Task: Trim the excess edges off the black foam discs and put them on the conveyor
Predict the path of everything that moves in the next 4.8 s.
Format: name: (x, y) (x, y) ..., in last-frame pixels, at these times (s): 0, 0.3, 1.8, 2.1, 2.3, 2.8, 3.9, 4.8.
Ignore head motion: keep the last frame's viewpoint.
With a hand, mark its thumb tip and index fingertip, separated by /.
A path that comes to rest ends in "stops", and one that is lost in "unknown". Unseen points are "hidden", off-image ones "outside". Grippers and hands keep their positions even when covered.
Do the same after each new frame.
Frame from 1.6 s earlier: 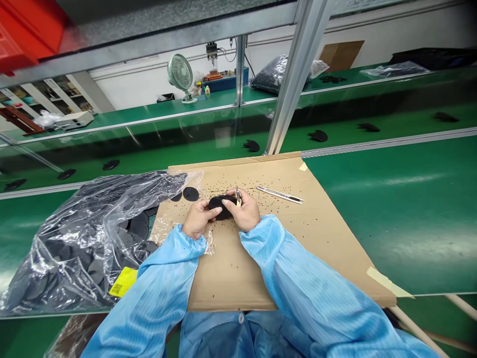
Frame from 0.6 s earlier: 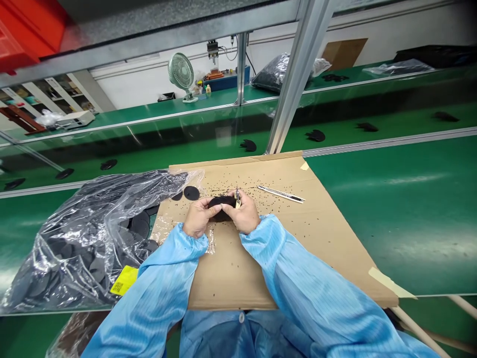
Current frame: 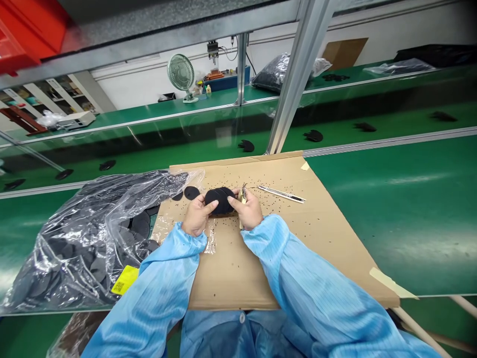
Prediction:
black foam oval pad: (219, 201) (216, 203) (215, 204) (210, 197) (208, 197) (194, 163) (170, 161) (170, 161)
black notched foam pad: (247, 145) (247, 145) (247, 145) (247, 145) (247, 145) (247, 145) (248, 130) (262, 143)
left hand: (217, 200)/(214, 194) (215, 203)/(209, 193) (218, 204)/(215, 198) (213, 197)/(205, 194) (211, 195)/(204, 192) (197, 163)/(192, 158) (235, 146)/(233, 142) (232, 154)/(231, 153)

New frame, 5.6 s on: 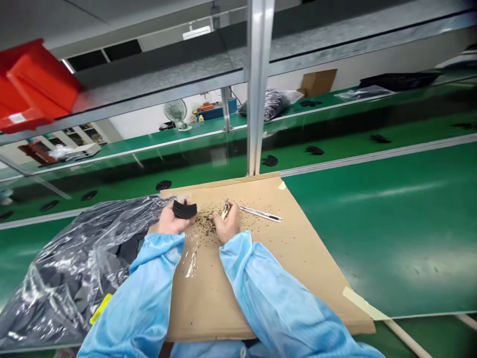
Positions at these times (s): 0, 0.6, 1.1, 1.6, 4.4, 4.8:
black notched foam pad: (205, 199) (180, 237) (169, 240) hidden (159, 225) (176, 227)
cream-handled cutters: (226, 210) (207, 224) (210, 221) (214, 219) hidden (205, 229)
right hand: (216, 212)/(224, 202) (201, 224)/(202, 222) unknown

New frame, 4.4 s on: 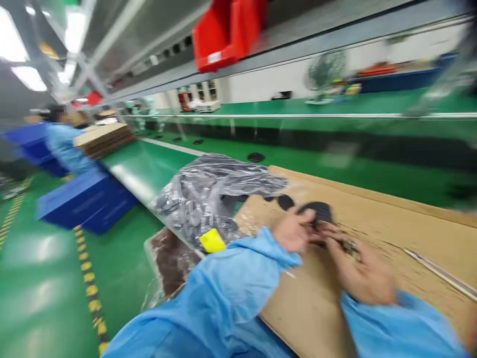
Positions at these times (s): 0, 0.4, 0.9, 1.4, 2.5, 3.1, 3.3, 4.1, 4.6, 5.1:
black notched foam pad: (317, 216) (313, 225) (314, 232) (317, 232) (314, 225) (317, 227) (329, 220) (337, 236) (341, 241) (339, 242)
cream-handled cutters: hidden (338, 246) (325, 246) (326, 246) (315, 203) (295, 194) (365, 214) (383, 258) (383, 262) (381, 261)
small black foam disc: (285, 202) (285, 202) (285, 202) (285, 202) (285, 202) (318, 205) (335, 207) (352, 241) (359, 247) (355, 246)
left hand: (322, 213)/(320, 211) (322, 220)/(320, 212) (329, 228)/(327, 219) (328, 226)/(324, 218) (339, 235)/(333, 226) (342, 232)/(336, 231) (324, 210)/(340, 226) (353, 242)/(344, 230) (357, 244)/(345, 231) (355, 251)/(347, 234)

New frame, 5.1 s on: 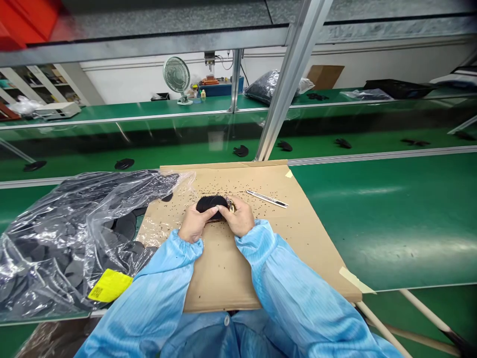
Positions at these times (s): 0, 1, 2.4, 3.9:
black notched foam pad: (212, 207) (215, 209) (206, 205) (187, 171)
cream-handled cutters: (231, 206) (235, 204) (229, 205) (240, 198)
left hand: (218, 208)/(215, 198) (220, 212)/(219, 203) (211, 205)/(200, 198) (189, 175)/(187, 164)
right hand: (219, 205)/(219, 200) (218, 207)/(223, 205) (219, 205)/(215, 202) (231, 197)/(229, 198)

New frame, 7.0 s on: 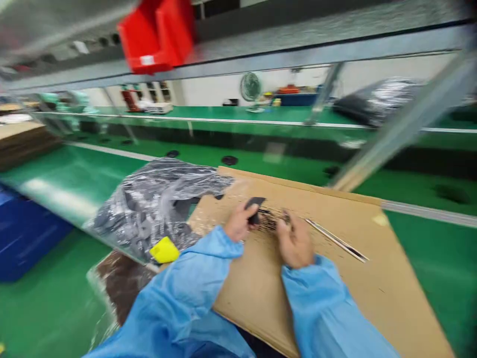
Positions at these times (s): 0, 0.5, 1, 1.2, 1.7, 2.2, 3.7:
black notched foam pad: (254, 209) (256, 210) (257, 210) (257, 208) (251, 214) (257, 221) (246, 206)
cream-handled cutters: (287, 221) (279, 226) (277, 224) (283, 225) (278, 230) (266, 232) (287, 230)
left hand: (263, 206)/(263, 203) (261, 208)/(255, 207) (262, 208)/(257, 206) (263, 207)/(257, 203) (254, 204)/(257, 204) (265, 210)/(266, 210) (248, 205)/(252, 199)
right hand: (272, 219)/(275, 209) (275, 228)/(278, 216) (279, 229)/(275, 217) (279, 227)/(278, 216) (271, 232)/(269, 220) (263, 238)/(261, 225) (290, 221)/(276, 221)

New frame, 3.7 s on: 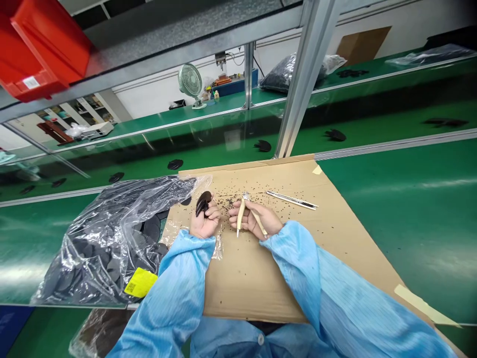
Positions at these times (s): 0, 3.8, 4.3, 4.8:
black notched foam pad: (203, 203) hidden (220, 217) (223, 209)

